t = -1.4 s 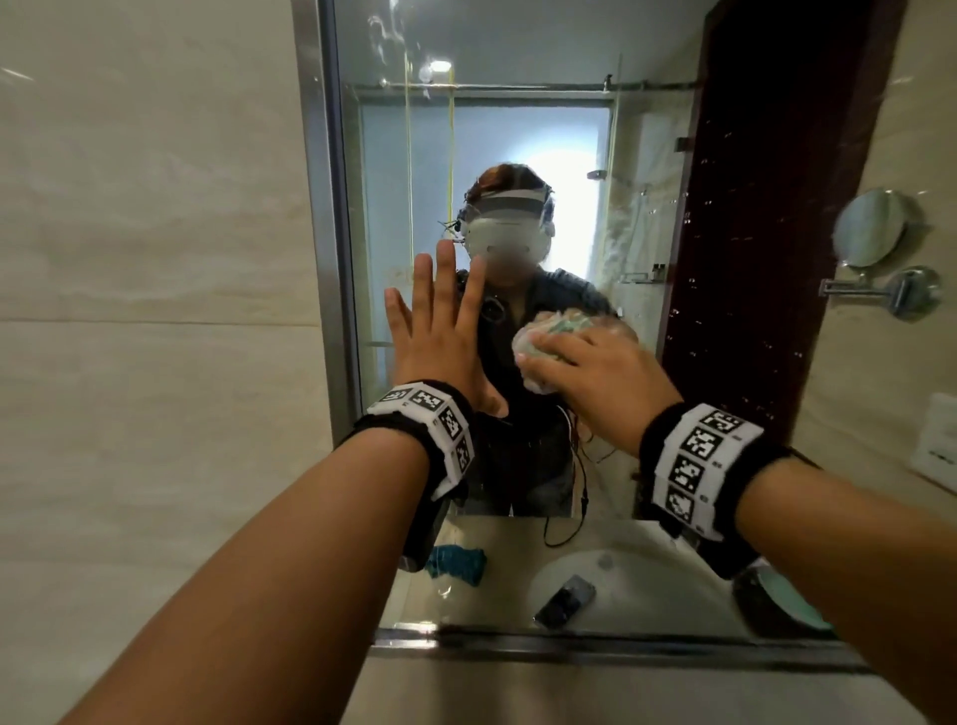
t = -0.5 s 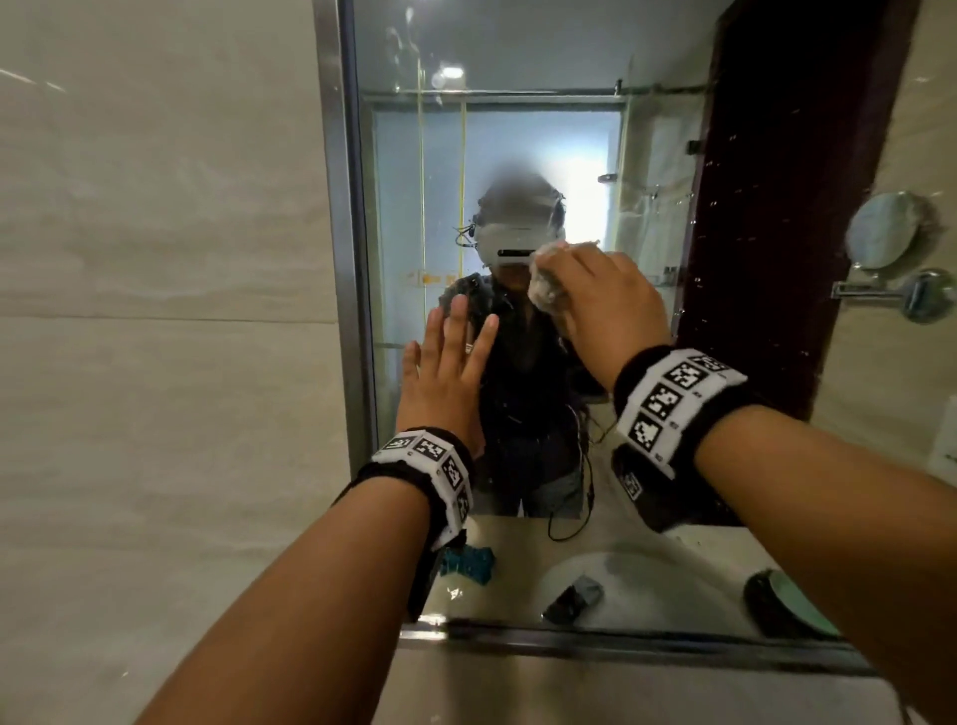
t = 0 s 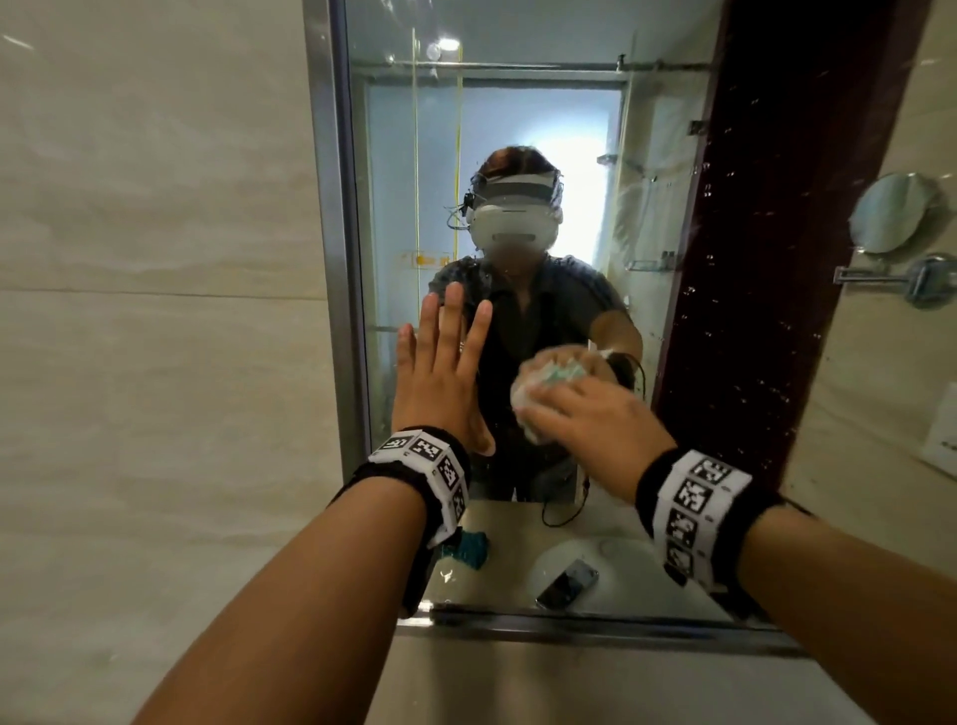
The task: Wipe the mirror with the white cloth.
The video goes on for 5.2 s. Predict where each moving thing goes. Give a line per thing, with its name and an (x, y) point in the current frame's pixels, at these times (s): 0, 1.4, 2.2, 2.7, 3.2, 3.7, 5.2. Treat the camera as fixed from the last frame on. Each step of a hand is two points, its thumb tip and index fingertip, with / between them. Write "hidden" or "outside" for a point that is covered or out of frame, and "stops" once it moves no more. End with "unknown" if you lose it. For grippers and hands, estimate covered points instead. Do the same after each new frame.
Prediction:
white cleaning cloth: (544, 395) (575, 494) (544, 527) (571, 502) (590, 502) (567, 548) (691, 176)
left hand: (498, 437)/(478, 299) (488, 495)/(482, 392) (484, 508)/(478, 408) (506, 571)/(495, 464) (501, 570)/(496, 470) (497, 576)/(496, 483) (604, 234)/(597, 57)
right hand: (564, 443)/(532, 403) (589, 536)/(568, 505) (552, 577)/(532, 534) (575, 535)/(558, 503) (588, 533)/(584, 493) (565, 582)/(552, 539) (698, 193)/(678, 147)

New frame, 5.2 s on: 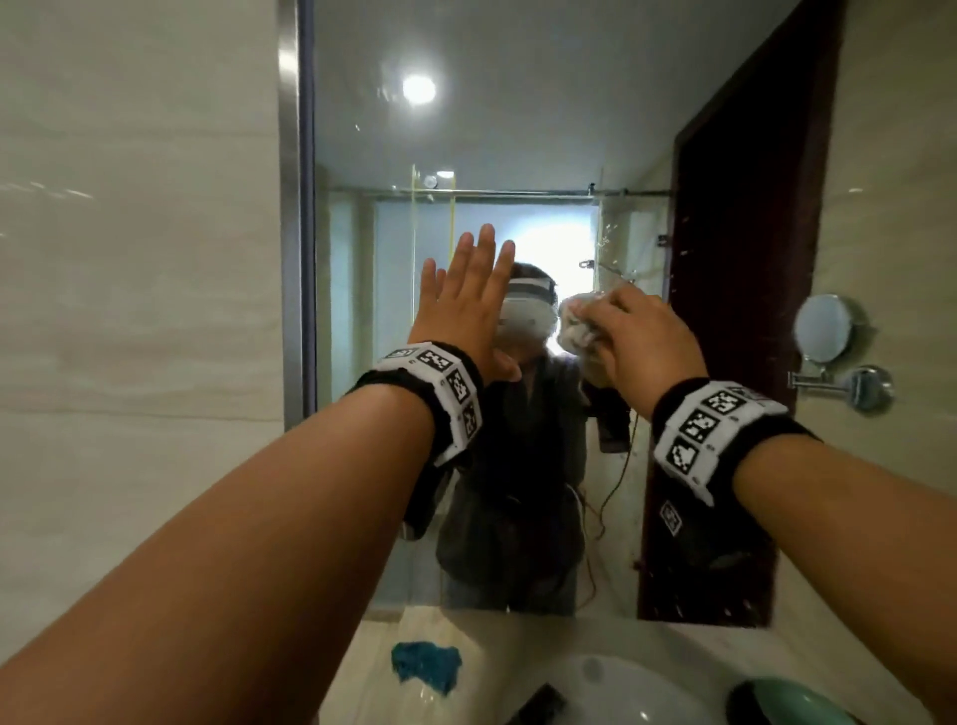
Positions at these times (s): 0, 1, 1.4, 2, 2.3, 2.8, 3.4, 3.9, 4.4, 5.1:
white cleaning cloth: (586, 326) (584, 271) (610, 202) (573, 212) (642, 136) (655, 178) (657, 258) (701, 207) (654, 314) (626, 312)
left hand: (523, 368)/(504, 240) (523, 351)/(497, 211) (557, 312)/(519, 176) (575, 305)/(534, 158) (575, 305)/(536, 158) (576, 308)/(538, 159) (579, 309)/(538, 162) (576, 309)/(539, 166) (582, 380)/(558, 242) (579, 393)/(554, 252)
right hand: (593, 339)/(574, 304) (590, 324)/(568, 266) (620, 221)/(594, 184) (585, 230)/(559, 197) (652, 149)/(632, 110) (674, 180)/(642, 146) (653, 296)/(640, 240) (715, 230)/(689, 186) (660, 337)/(634, 291) (640, 335)/(608, 300)

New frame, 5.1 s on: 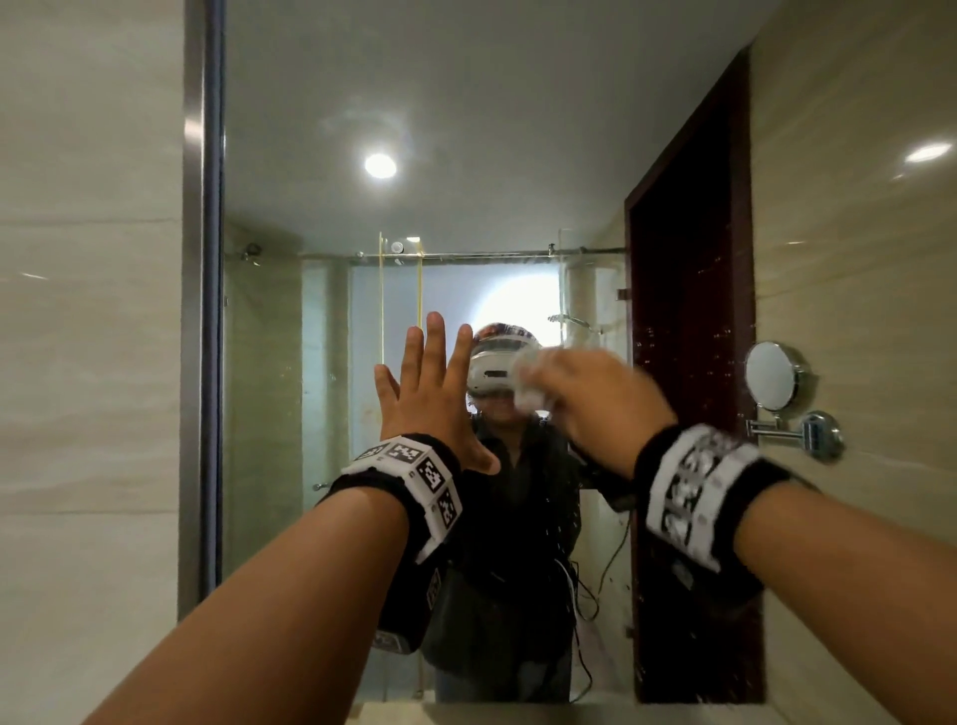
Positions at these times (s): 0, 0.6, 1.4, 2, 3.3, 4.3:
white cleaning cloth: (535, 381) (521, 457) (563, 472) (559, 548) (586, 601) (577, 706)
left hand: (500, 465)/(462, 322) (493, 467)/(462, 325) (508, 557)/(482, 410) (512, 562)/(482, 409) (509, 702)/(479, 558) (499, 706)/(480, 578)
right hand: (552, 403)/(516, 369) (549, 510)/(503, 475) (597, 513)/(551, 464) (591, 595)/(549, 565) (612, 664)/(583, 617) outside

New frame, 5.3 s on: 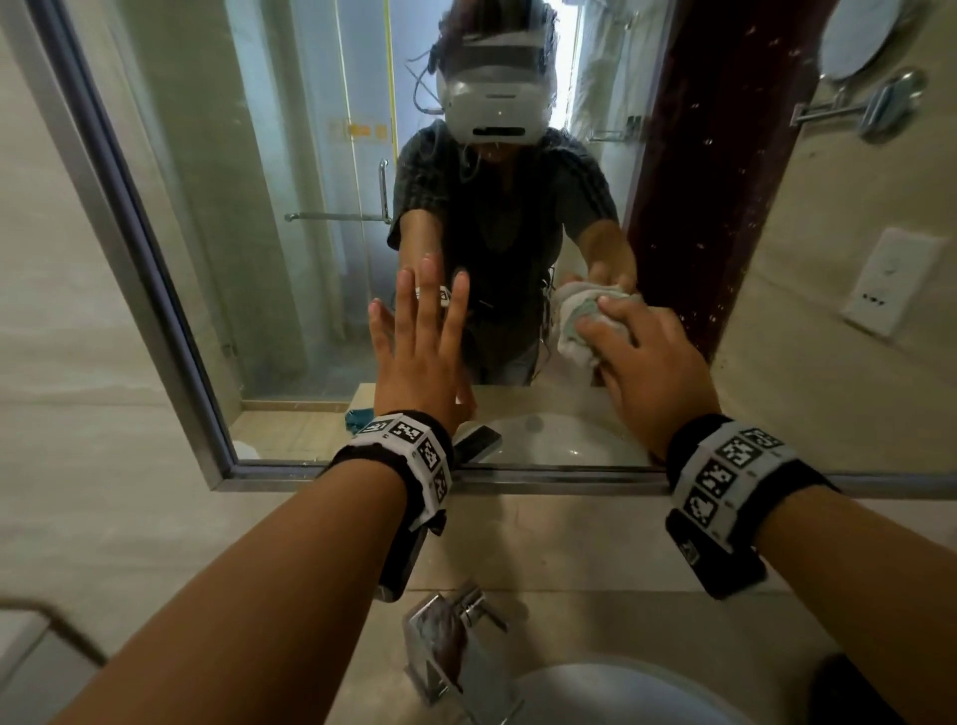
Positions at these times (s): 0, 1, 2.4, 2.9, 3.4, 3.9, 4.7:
white cleaning cloth: (592, 321) (505, 376) (579, 460) (529, 367) (334, 278) (177, 190) (94, 50)
left hand: (484, 401)/(446, 273) (460, 436)/(445, 345) (506, 484)/(491, 363) (509, 408)/(471, 332) (292, 312)/(223, 293) (121, 194)/(73, 145) (89, 93)/outside
right hand: (598, 364)/(589, 322) (508, 426)/(496, 386) (590, 457)/(573, 428) (578, 324)/(544, 285) (432, 223)/(388, 189) (232, 188)/(244, 152) (127, 103)/outside

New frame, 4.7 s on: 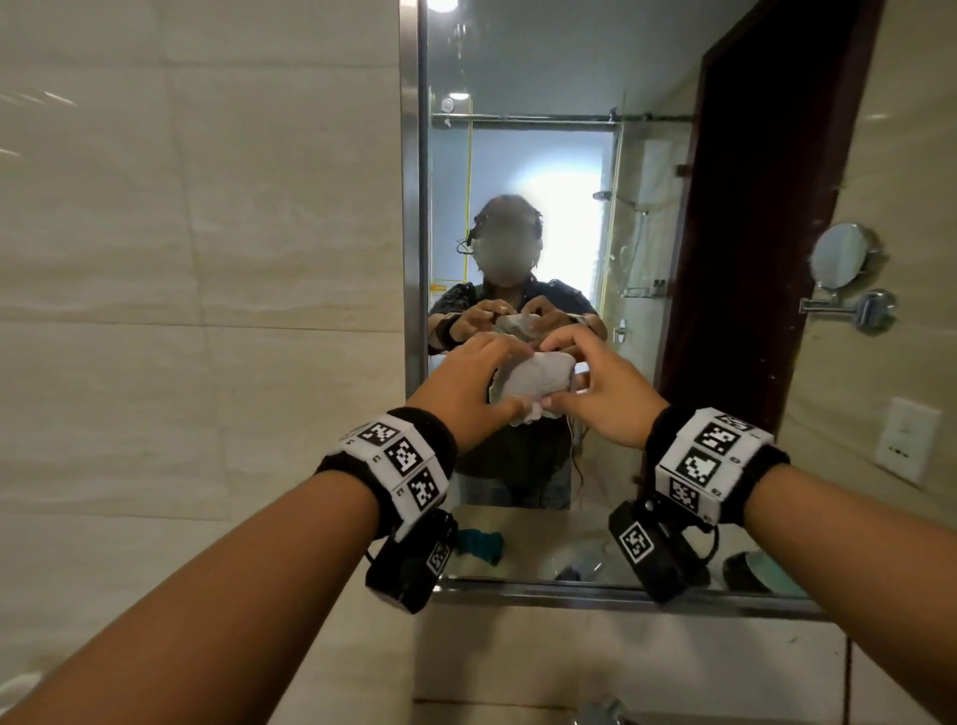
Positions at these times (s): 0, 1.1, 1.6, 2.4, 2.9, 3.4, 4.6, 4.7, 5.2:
white cleaning cloth: (534, 381) (531, 184) (532, 128) (510, 95) (524, 35) outside (533, 161) (541, 204) (530, 205)
left hand: (535, 400)/(533, 349) (529, 222)/(550, 156) (528, 169)/(551, 93) (504, 112)/(514, 62) (517, 58)/outside (484, 13)/outside (536, 200)/(545, 125) (548, 245)/(559, 172) (525, 238)/(534, 162)
right hand: (539, 399)/(539, 350) (559, 213)/(583, 102) (558, 208)/(580, 103) (558, 183)/(574, 61) (555, 183)/(573, 63) (556, 185)/(573, 62) (570, 256)/(585, 158) stops

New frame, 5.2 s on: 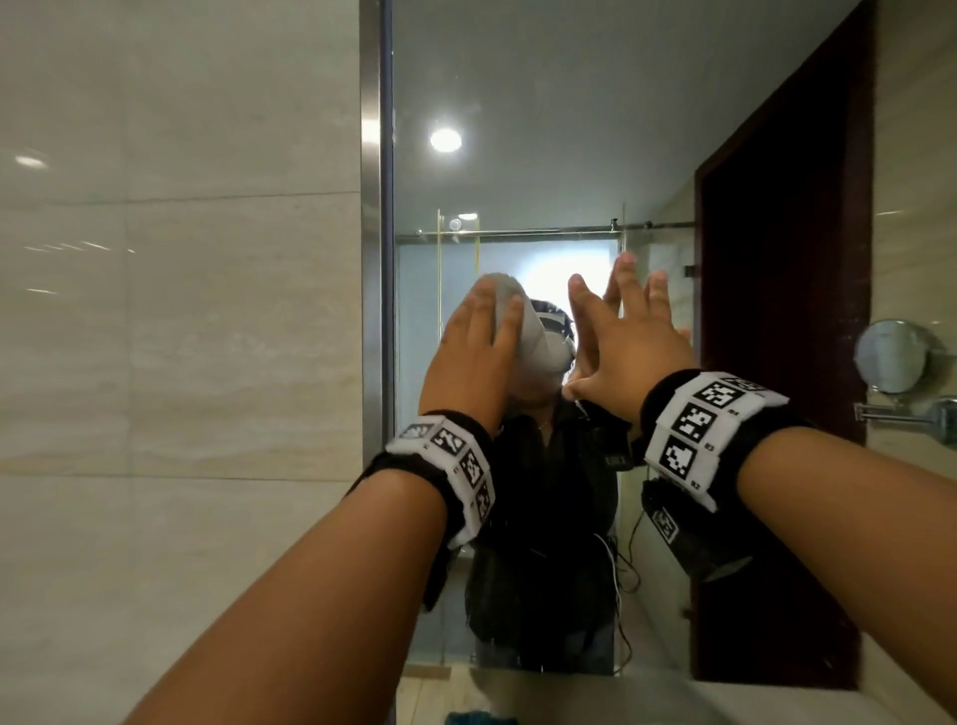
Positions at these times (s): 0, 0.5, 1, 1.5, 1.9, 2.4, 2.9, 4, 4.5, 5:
white cleaning cloth: (513, 327) (479, 365) (506, 465) (498, 422) (530, 356) (515, 478) (493, 508) (433, 460) (469, 623) (449, 574)
left hand: (510, 365)/(514, 280) (482, 415)/(491, 331) (476, 493)/(507, 452) (482, 490)/(500, 414) (544, 403)/(551, 314) (496, 536)/(535, 466) (470, 579)/(506, 511) (428, 487)/(440, 424) (441, 682)/(494, 617) (425, 619)/(462, 568)
right hand: (566, 389)/(575, 277) (568, 463)/(584, 348) (564, 468)/(584, 349) (564, 467)/(586, 347) (587, 468)/(628, 341) (587, 471)/(616, 373) (559, 535)/(570, 431) (567, 554)/(565, 455) (570, 635)/(547, 534) (575, 657)/(547, 545)

